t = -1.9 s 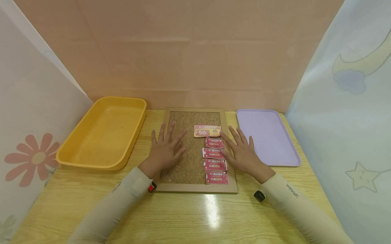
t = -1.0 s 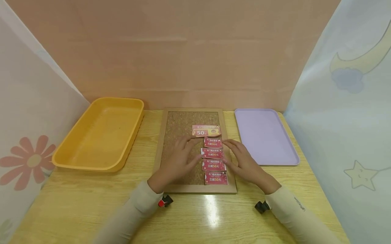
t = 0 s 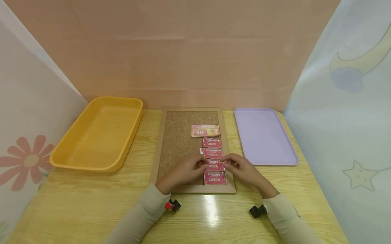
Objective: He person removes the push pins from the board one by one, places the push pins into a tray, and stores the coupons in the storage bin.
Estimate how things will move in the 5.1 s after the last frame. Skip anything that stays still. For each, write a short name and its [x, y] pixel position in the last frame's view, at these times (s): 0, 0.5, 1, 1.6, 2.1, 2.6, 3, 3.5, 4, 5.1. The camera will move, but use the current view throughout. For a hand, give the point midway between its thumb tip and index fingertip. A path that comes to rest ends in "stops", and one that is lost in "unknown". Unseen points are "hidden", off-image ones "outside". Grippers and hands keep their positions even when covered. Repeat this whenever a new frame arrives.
left hand: [211, 167] [210, 171] [208, 174] stops
right hand: [226, 165] [227, 170] [228, 173] stops

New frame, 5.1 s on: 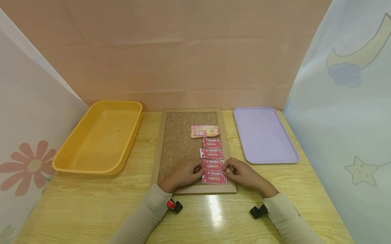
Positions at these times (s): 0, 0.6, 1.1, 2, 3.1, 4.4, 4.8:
pink coupon: hidden [214, 178] [215, 178] [214, 178] [211, 173] [136, 129] [124, 132]
silver push pin: [224, 173] [224, 173] [224, 173] [225, 172] [233, 168] [260, 148] [263, 148]
right hand: [228, 174] [228, 175] [228, 175] [228, 176] [235, 167] [264, 148] [267, 148]

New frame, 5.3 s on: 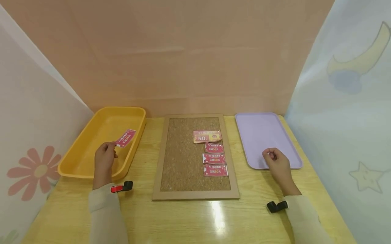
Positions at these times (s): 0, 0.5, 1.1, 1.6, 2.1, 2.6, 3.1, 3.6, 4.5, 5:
pink coupon: [126, 138] [126, 139] [125, 139] [123, 139] [126, 148] stops
left hand: [114, 144] [114, 144] [112, 144] [111, 143] [110, 143] [110, 142] [138, 134] [190, 145] [212, 162] [211, 166]
right hand: [269, 154] [267, 154] [267, 155] [267, 155] [267, 155] [267, 153] [253, 155] [236, 157] [228, 165] [228, 167]

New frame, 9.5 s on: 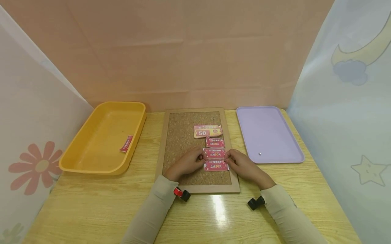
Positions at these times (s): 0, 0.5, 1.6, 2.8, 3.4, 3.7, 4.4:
pink coupon: [216, 165] [217, 165] [214, 167] [156, 134] [123, 131] stops
silver push pin: [225, 160] [226, 160] [228, 159] [250, 143] [266, 140] [268, 140] [267, 143]
left hand: [208, 162] [208, 162] [207, 160] [146, 132] [112, 136] stops
right hand: [229, 161] [229, 161] [233, 160] [257, 145] [274, 141] [277, 142] [275, 144]

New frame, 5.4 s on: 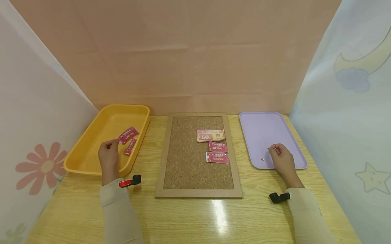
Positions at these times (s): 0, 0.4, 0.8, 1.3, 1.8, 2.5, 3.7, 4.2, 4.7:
pink coupon: [128, 135] [128, 136] [128, 138] [131, 147] stops
left hand: [116, 141] [115, 141] [114, 141] [114, 140] [126, 133] [178, 134] [213, 152] [211, 156] [210, 157]
right hand: [276, 149] [276, 149] [276, 149] [275, 150] [273, 146] [255, 143] [230, 156] stops

